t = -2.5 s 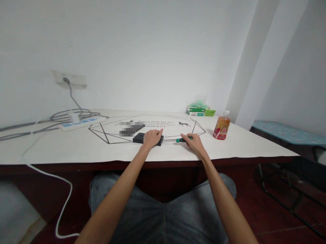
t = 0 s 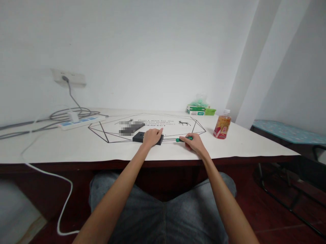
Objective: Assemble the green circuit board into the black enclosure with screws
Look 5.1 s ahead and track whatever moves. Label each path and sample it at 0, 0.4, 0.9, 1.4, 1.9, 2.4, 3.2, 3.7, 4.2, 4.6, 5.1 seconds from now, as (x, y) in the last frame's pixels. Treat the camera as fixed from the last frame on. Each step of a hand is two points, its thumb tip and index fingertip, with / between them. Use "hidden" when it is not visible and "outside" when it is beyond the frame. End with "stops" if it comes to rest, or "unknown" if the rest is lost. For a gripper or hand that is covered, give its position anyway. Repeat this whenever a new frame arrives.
left hand: (163, 129)/(161, 136) (163, 129)/(160, 136) (163, 129)/(160, 136) (163, 129)/(160, 136) (162, 129)/(160, 136) (160, 138)/(157, 135) (149, 147)/(152, 138) (151, 138)/(146, 137) (152, 129)/(148, 133) (158, 130)/(160, 128) (162, 134)/(161, 134)
right hand: (180, 137)/(186, 143) (180, 137)/(186, 142) (181, 136)/(187, 143) (180, 138)/(185, 142) (179, 141)/(184, 142) (184, 133)/(187, 141) (180, 133)/(184, 139) (180, 134)/(185, 141) (182, 132)/(186, 140) (183, 131)/(187, 139) (180, 132)/(185, 140)

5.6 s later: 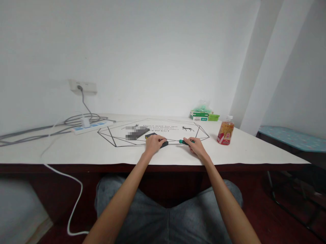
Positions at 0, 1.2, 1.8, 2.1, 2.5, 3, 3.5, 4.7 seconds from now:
left hand: (165, 139)/(166, 140) (164, 140)/(165, 141) (162, 138)/(163, 134) (159, 135)/(158, 135) (160, 134)/(157, 136) (158, 134)/(152, 137) (158, 136)/(157, 138) (158, 137)/(154, 138)

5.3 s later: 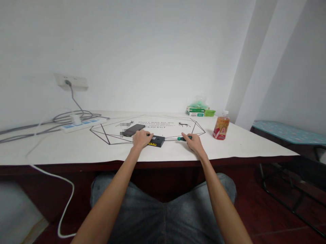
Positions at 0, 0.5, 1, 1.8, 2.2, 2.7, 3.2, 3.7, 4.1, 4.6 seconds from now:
left hand: (153, 134)/(150, 135) (153, 134)/(151, 135) (153, 134)/(151, 135) (152, 134)/(150, 134) (154, 134)/(151, 135) (155, 134)/(152, 136) (155, 134)/(152, 135) (155, 134)/(152, 135) (161, 137)/(161, 139) (161, 137)/(161, 140)
right hand: (182, 133)/(187, 142) (181, 140)/(184, 139) (182, 136)/(183, 138) (178, 143)/(180, 143) (176, 139)/(182, 146) (179, 143)/(181, 140) (178, 140)/(181, 144) (178, 145)/(181, 142) (174, 140)/(182, 149) (177, 144)/(181, 143)

